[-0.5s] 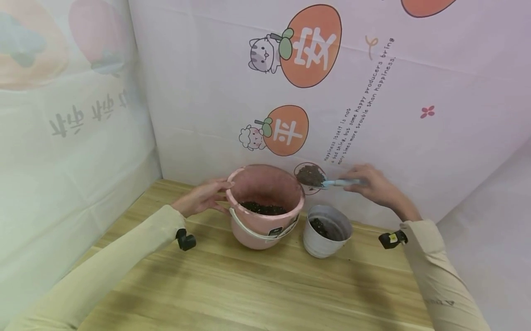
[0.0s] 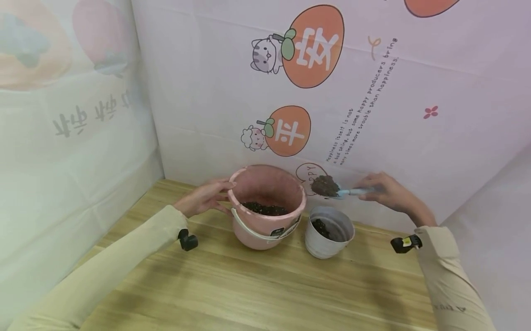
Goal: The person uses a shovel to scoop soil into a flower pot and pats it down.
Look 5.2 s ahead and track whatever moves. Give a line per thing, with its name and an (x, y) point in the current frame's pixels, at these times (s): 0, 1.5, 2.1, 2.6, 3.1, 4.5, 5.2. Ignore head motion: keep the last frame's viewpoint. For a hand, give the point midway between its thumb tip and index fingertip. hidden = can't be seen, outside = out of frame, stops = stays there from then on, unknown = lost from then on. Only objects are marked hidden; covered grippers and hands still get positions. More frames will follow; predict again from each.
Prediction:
small light blue garden shovel: (339, 192) (358, 205) (346, 184) (327, 170) (302, 180) hidden (268, 205)
right hand: (362, 195) (380, 204) (370, 183) (348, 170) (326, 175) unknown

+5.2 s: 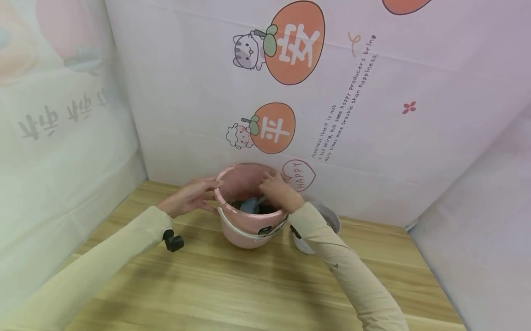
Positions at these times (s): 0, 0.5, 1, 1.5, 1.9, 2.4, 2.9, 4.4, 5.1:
small light blue garden shovel: (255, 203) (251, 203) (249, 204) (248, 205) (247, 206) (250, 204) (250, 201) (264, 186) (277, 181)

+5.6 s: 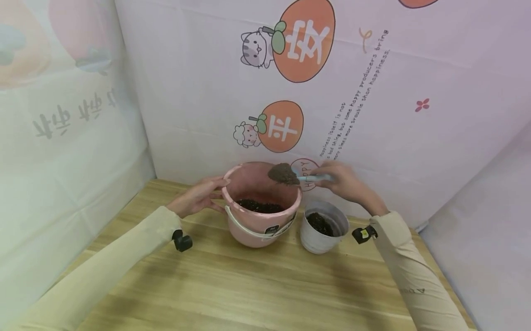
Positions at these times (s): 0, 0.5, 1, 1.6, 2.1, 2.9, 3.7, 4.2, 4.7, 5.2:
small light blue garden shovel: (298, 178) (312, 178) (327, 182) (341, 191) (347, 203) (350, 207) (351, 204) (346, 194) (342, 185) (325, 176)
right hand: (318, 182) (333, 182) (346, 186) (361, 195) (366, 206) (372, 208) (375, 201) (370, 193) (366, 185) (349, 179)

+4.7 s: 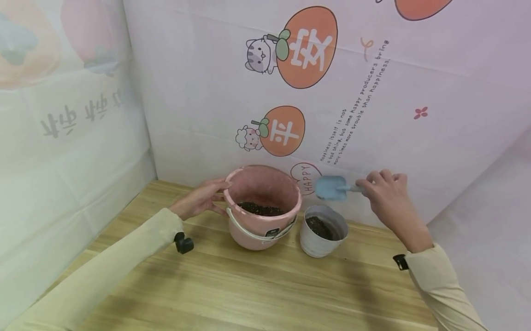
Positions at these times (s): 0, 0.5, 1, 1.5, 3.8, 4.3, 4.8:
small light blue garden shovel: (342, 188) (325, 180) (307, 184) (290, 183) hidden (261, 205) (257, 207)
right hand: (366, 189) (349, 183) (329, 183) (311, 179) unknown

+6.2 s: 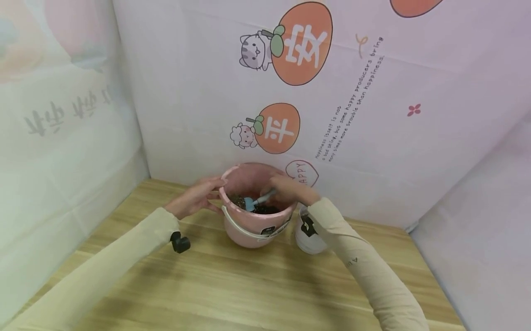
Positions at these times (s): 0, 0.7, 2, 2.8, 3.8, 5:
small light blue garden shovel: (253, 203) (258, 196) (266, 188) (276, 186) (292, 185) (328, 193)
right hand: (269, 204) (277, 195) (286, 189) (294, 187) (309, 188) (347, 199)

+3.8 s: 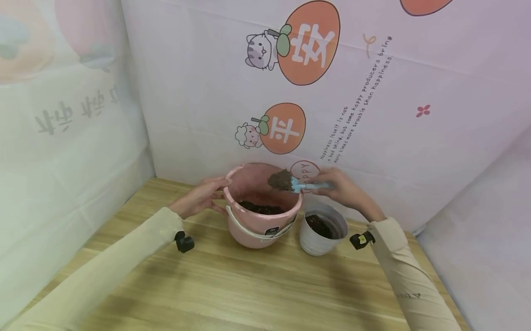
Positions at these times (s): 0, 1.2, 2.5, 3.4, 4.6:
small light blue garden shovel: (297, 186) (334, 195) (349, 203) (334, 179) (280, 186)
right hand: (314, 189) (353, 201) (371, 198) (359, 178) (299, 180)

